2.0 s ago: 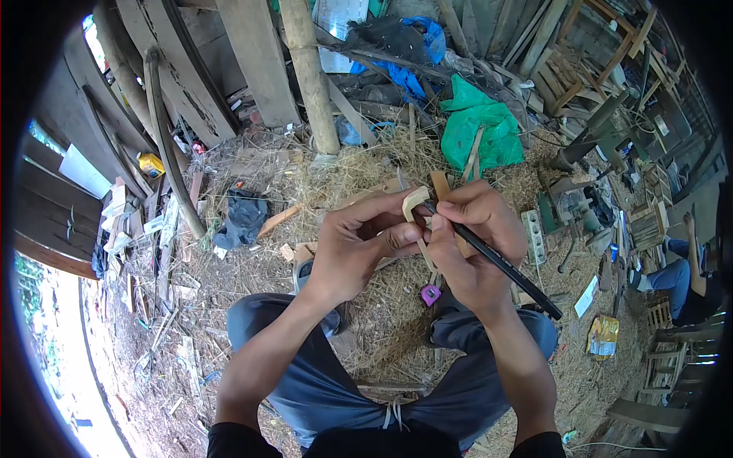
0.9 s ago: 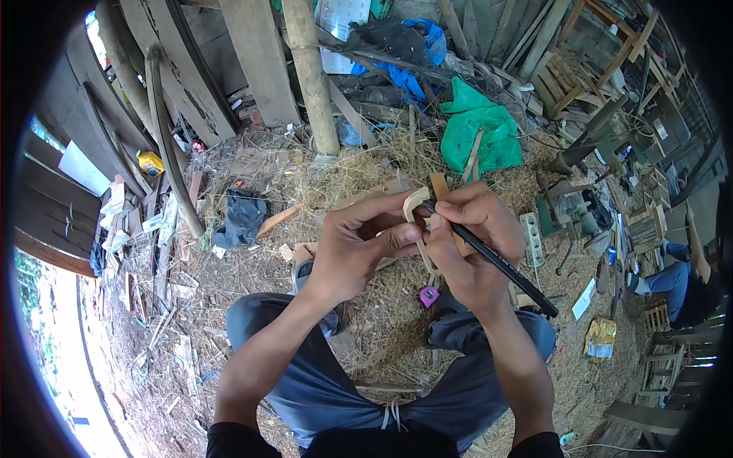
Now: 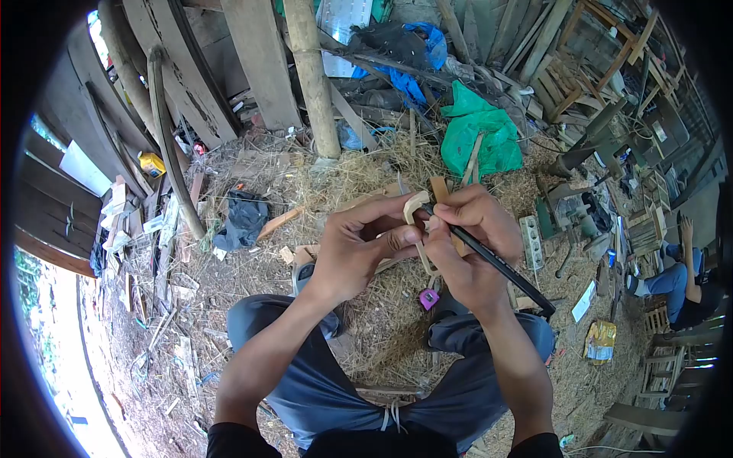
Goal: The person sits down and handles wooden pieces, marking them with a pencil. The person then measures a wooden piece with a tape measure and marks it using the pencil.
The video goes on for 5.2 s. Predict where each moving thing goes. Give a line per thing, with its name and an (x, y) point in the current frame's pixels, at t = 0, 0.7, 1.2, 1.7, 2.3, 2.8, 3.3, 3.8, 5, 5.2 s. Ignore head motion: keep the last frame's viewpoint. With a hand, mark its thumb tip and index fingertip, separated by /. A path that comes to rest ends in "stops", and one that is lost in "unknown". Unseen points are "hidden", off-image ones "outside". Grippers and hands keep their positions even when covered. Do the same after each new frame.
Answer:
black pencil: (489, 256) (491, 258) (491, 258) (490, 257) (517, 201) (428, 209) (404, 213) (398, 219) (387, 231) (388, 228)
curved wooden handle piece: (417, 239) (418, 241) (418, 242) (420, 243) (405, 215) (380, 221) (373, 224) (366, 227) (373, 218) (373, 218)
left hand: (415, 238)/(420, 198) (414, 238)/(420, 200) (413, 239)/(419, 200) (412, 238)/(418, 202) (400, 199)/(399, 176) (373, 209)/(367, 205) (366, 212)/(371, 203) (365, 218)/(368, 214) (359, 213)/(344, 209) (360, 214)/(344, 209)
right hand: (430, 228)/(447, 217) (428, 228)/(448, 218) (427, 231)/(446, 219) (423, 228)/(446, 220) (477, 179)/(467, 169) (401, 215)/(401, 217) (385, 221)/(386, 218) (380, 229)/(381, 226) (382, 224)/(386, 215) (383, 219)/(389, 213)

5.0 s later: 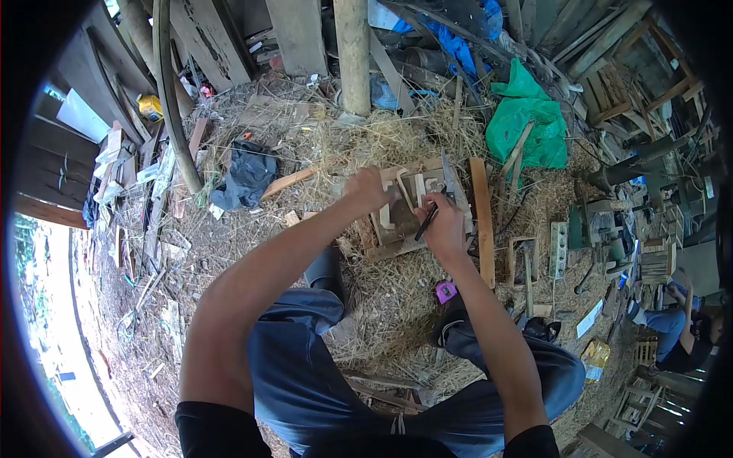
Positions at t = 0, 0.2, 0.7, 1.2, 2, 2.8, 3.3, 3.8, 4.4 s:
black pencil: (426, 222) (428, 219) (501, 166) (635, 234) (645, 257) (629, 262) (597, 230) (488, 199) (544, 259)
curved wooden handle piece: (385, 211) (379, 211) (433, 164) (523, 210) (528, 198) (520, 205) (487, 187) (375, 205) (397, 206)
left hand: (393, 191)/(374, 183) (393, 193)/(373, 183) (456, 163)/(445, 150) (522, 207)/(529, 187) (538, 238)/(534, 181) (534, 218)/(527, 199) (502, 205)/(498, 175) (394, 232)/(394, 225) (467, 292)/(468, 285)
right hand: (421, 212)/(428, 201) (425, 207)/(432, 199) (472, 152)/(458, 152) (634, 192)/(604, 162) (611, 222)/(617, 168) (585, 221)/(586, 189) (557, 198)/(548, 174) (479, 210)/(477, 218) (544, 268)/(537, 272)

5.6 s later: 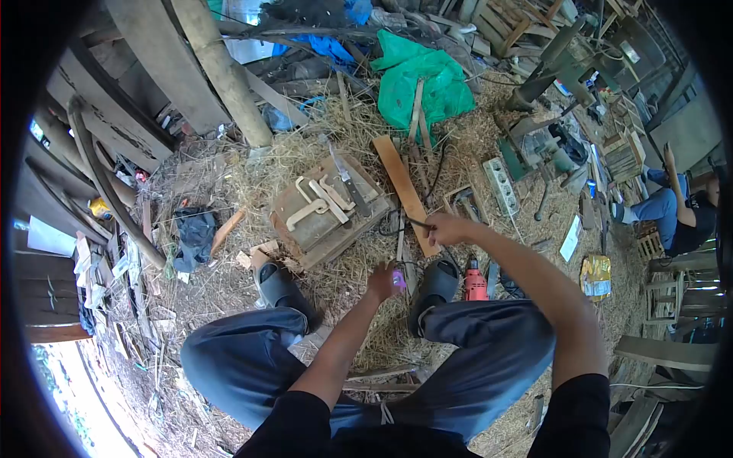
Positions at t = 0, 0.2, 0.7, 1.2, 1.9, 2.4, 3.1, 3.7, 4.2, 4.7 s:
black pencil: (421, 224) (412, 247) (391, 189) (280, 165) (330, 174) (313, 189) (247, 143) (247, 125) (274, 134) (273, 146)
pink and blue tape measure: (399, 279) (403, 276) (349, 216) (210, 206) (237, 237) (253, 237) (155, 287) (136, 365) (144, 323) (171, 346)
curved wooden handle piece: (304, 213) (304, 213) (304, 213) (304, 213) (304, 213) (300, 214) (243, 184) (246, 166) (262, 167) (268, 173)
left hand: (397, 287)/(391, 266) (399, 288)/(398, 265) (369, 222)/(360, 187) (258, 178)/(258, 185) (270, 241)/(266, 226) (293, 229)/(279, 223) (224, 212)/(227, 208) (234, 223)/(257, 205) (250, 219)/(246, 193) (256, 211)/(270, 196)
right hand: (431, 238)/(428, 238) (421, 262)/(420, 258) (373, 206)/(378, 184) (282, 170)/(287, 181) (318, 185)/(331, 194) (314, 204)/(324, 204) (247, 169)/(260, 158) (231, 161)/(244, 139) (267, 173)/(270, 141) (265, 167)/(273, 141)

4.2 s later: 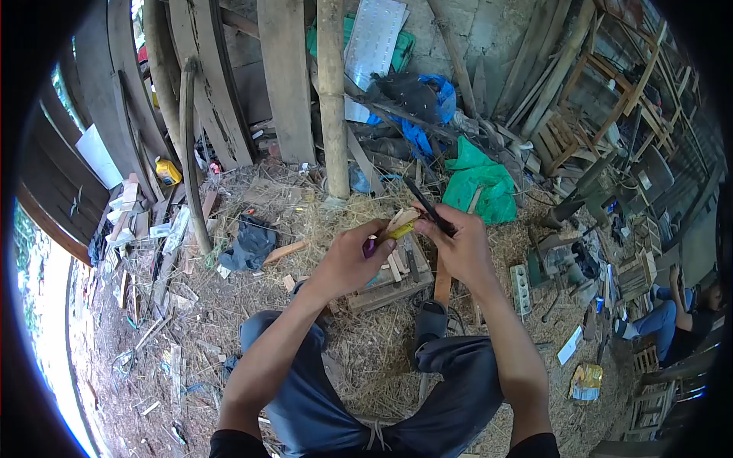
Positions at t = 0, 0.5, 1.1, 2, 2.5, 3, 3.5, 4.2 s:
black pencil: (428, 206) (425, 212) (465, 188) (446, 192) (447, 183) stops
pink and blue tape measure: (371, 261) (367, 281) (363, 240) (335, 189) (327, 190) (314, 191) (325, 197) (319, 200)
curved wooden handle piece: (400, 219) (400, 223) (416, 204) (400, 189) (394, 180) (394, 183) (397, 188) (391, 186)
left hand: (390, 245)/(385, 229) (391, 242)/(395, 237) (370, 223)/(376, 212) (359, 184)/(330, 166) (355, 191)/(317, 170) (357, 192)/(318, 170) (366, 202)/(324, 175) (358, 197)/(321, 176)
right hand: (420, 224)/(422, 208) (420, 221)/(423, 209) (446, 201)/(446, 202) (431, 204)/(426, 200) (434, 199)/(419, 207) (435, 199)/(424, 203) (435, 203)/(424, 205) (440, 200)/(428, 189)

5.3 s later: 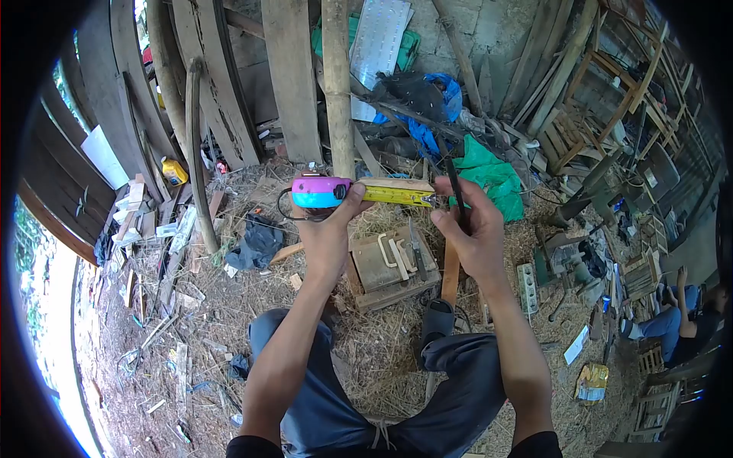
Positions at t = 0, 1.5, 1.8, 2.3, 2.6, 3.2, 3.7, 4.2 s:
right hand: (437, 210)/(439, 182) (440, 214)/(435, 188) (443, 205)/(436, 193) (440, 206)/(438, 199) (440, 206)/(437, 197) (446, 204)/(438, 198) (449, 204)/(436, 196) (451, 204)/(438, 192)

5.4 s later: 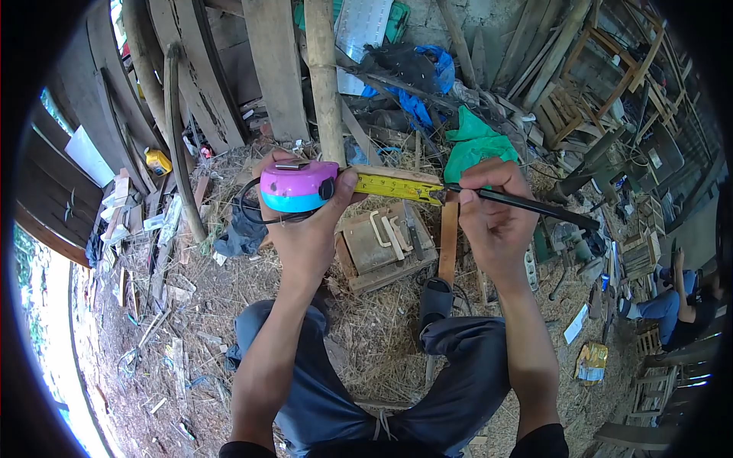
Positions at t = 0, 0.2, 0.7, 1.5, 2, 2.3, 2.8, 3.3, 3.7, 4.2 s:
black pencil: (522, 204) (521, 206) (521, 206) (515, 208) (514, 208) (514, 208) (516, 209) (508, 209) stops
left hand: (348, 178)/(301, 153) (352, 178)/(302, 152) (353, 179)/(299, 153) (355, 180)/(298, 151) (356, 178)/(300, 152) (356, 178)/(298, 152) (359, 178)/(302, 156) stops
right hand: (461, 193)/(465, 185) (458, 196)/(463, 183) (458, 197)/(463, 185) (454, 194)/(458, 185) (450, 195)/(457, 186) (450, 195)/(458, 185) (454, 192)/(460, 183) (446, 196)/(451, 185) stops

